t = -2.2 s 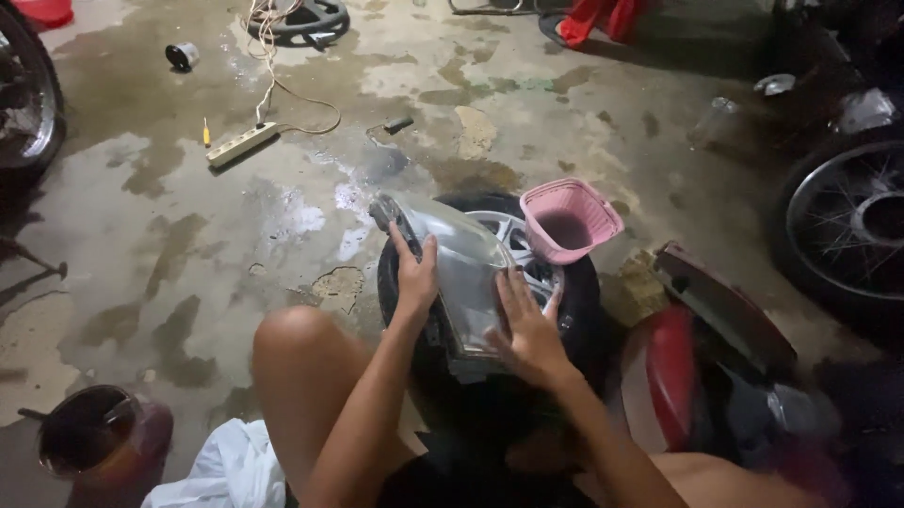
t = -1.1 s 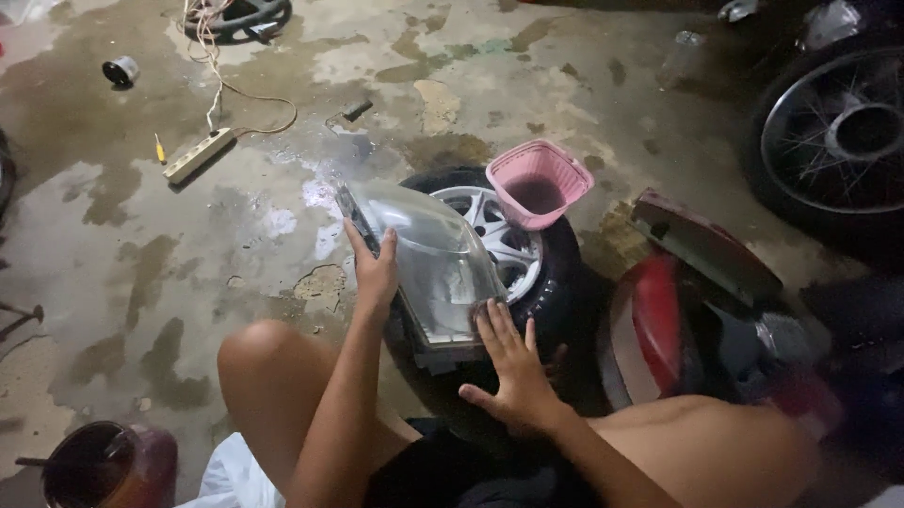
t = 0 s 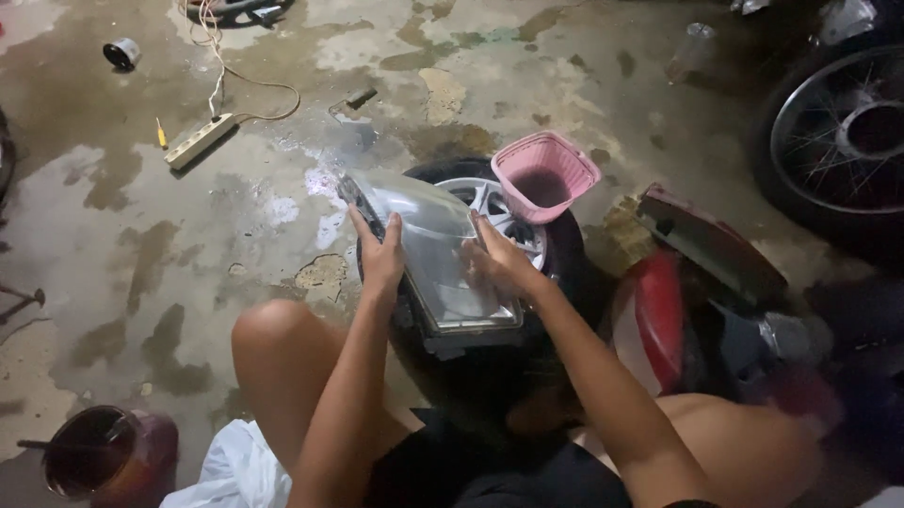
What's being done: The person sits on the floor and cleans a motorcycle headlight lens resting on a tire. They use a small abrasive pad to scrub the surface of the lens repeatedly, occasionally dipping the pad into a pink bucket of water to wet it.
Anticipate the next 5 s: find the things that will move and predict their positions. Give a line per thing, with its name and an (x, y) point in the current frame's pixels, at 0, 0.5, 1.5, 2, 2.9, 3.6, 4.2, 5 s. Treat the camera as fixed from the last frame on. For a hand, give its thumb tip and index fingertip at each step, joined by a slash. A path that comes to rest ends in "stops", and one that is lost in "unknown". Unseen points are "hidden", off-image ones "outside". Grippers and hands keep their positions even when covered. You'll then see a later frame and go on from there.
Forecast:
clear headlight assembly: (436, 257) (429, 257) (429, 252) (409, 257) (407, 265) (409, 264) (411, 261) (415, 253)
left hand: (395, 213)/(347, 205) (393, 214)/(349, 205) (388, 212)/(344, 203) (369, 225)/(329, 216) (386, 232)/(335, 230) (386, 229)/(335, 228) (384, 228)/(337, 220) (364, 226)/(339, 224)
right hand: (464, 245)/(476, 213) (469, 317)/(486, 260) (463, 249)/(469, 219) (457, 323)/(474, 267) (425, 301)/(450, 245) (436, 249)/(440, 215) (440, 256)/(447, 203) (430, 254)/(449, 217)

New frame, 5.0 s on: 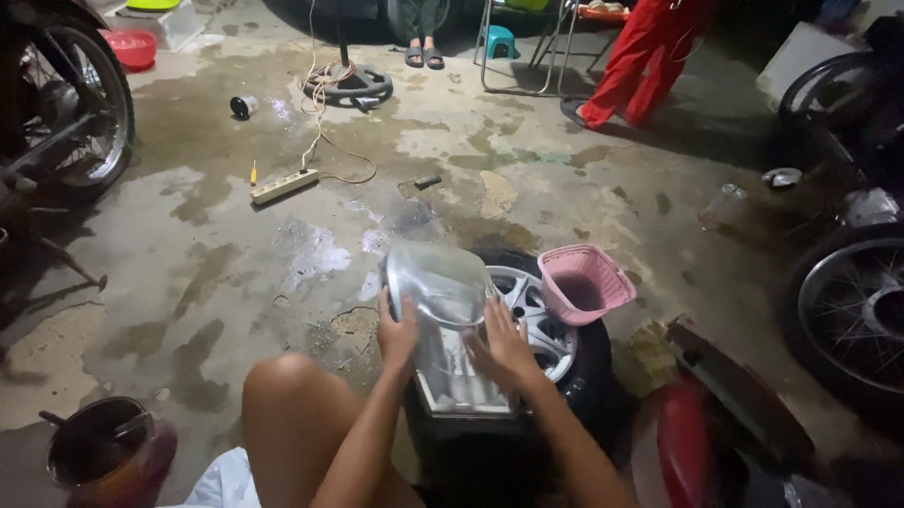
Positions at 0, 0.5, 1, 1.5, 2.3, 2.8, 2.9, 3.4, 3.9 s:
clear headlight assembly: (449, 329) (456, 327) (460, 327) (464, 328) (465, 336) stops
left hand: (411, 294)/(387, 287) (413, 301)/(392, 290) (458, 304)/(401, 285) (465, 304)/(408, 284) (468, 325)/(420, 283) stops
right hand: (464, 333)/(486, 303) (457, 319)/(492, 289) (462, 323)/(500, 295) (469, 328)/(507, 300) (470, 358)/(506, 314) (468, 363)/(506, 317) (468, 361)/(506, 316) (473, 400)/(508, 353) (472, 439)/(504, 380)

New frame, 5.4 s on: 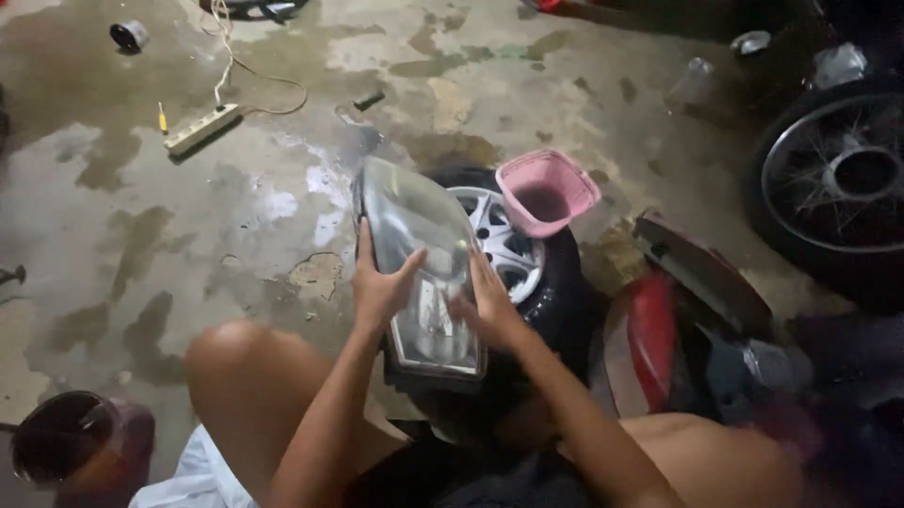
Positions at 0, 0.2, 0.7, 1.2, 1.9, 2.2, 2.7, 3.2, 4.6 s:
right hand: (452, 298)/(466, 248) (447, 254)/(460, 224) (445, 332)/(466, 276) (447, 347)/(467, 288) (454, 291)/(471, 245) (448, 408)/(475, 346) (456, 306)/(472, 256) (453, 410)/(480, 343) (454, 320)/(477, 266)

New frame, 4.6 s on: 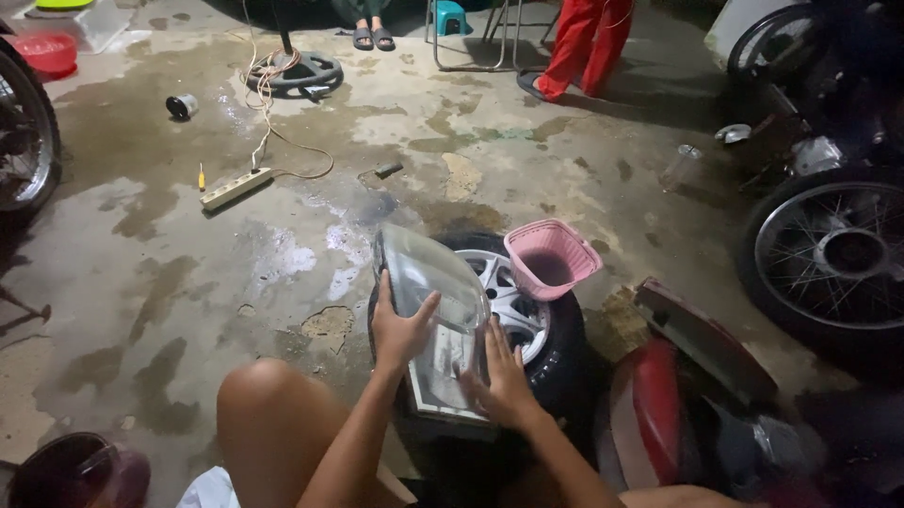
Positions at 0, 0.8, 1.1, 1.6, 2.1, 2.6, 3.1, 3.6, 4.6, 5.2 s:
small dark abrasive pad: hidden hidden hidden hidden (461, 306) (474, 387) (464, 324) (477, 373) hidden hidden
left hand: (438, 303)/(384, 273) (441, 296)/(387, 268) (429, 302)/(390, 262) (419, 291)/(392, 261) stops
right hand: (462, 373)/(486, 321) (460, 451)/(486, 396) (466, 341)/(483, 290) (458, 446)/(487, 385) (426, 349)/(453, 294) (442, 449)/(468, 384) (436, 345)/(463, 292) (451, 423)/(478, 365) (465, 400)/(491, 350) (462, 407)/(490, 358)

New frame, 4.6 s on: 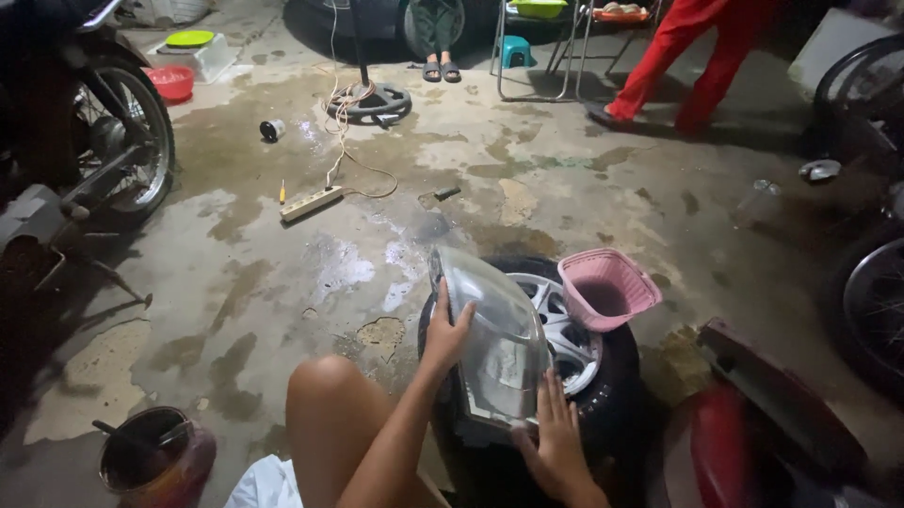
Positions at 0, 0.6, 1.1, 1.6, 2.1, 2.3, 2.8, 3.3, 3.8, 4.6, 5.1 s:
right hand: (512, 424)/(541, 376) (509, 431)/(540, 384) (518, 348)/(534, 314) (527, 319)/(527, 303) (510, 407)/(542, 359) (505, 456)/(536, 399) (513, 382)/(539, 338) (517, 310)/(526, 298) (510, 399)/(540, 350) (515, 361)/(541, 326) (519, 358)/(537, 326)

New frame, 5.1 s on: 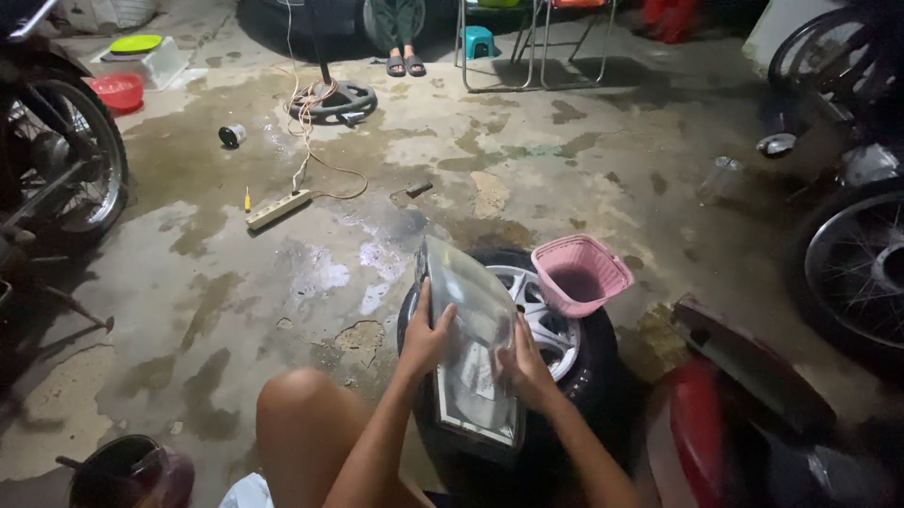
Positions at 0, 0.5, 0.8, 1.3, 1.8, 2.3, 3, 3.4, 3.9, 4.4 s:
left hand: (453, 303)/(427, 278) (451, 308)/(426, 276) (451, 310)/(426, 280) (439, 301)/(406, 284) stops
right hand: (497, 350)/(513, 317) (474, 464)/(510, 408) (488, 401)/(517, 348) (485, 318)/(499, 290) (505, 446)/(529, 380) (494, 315)/(503, 296) (510, 441)/(530, 379) (501, 348)/(516, 308) (496, 330)/(510, 299) (511, 429)/(533, 371)

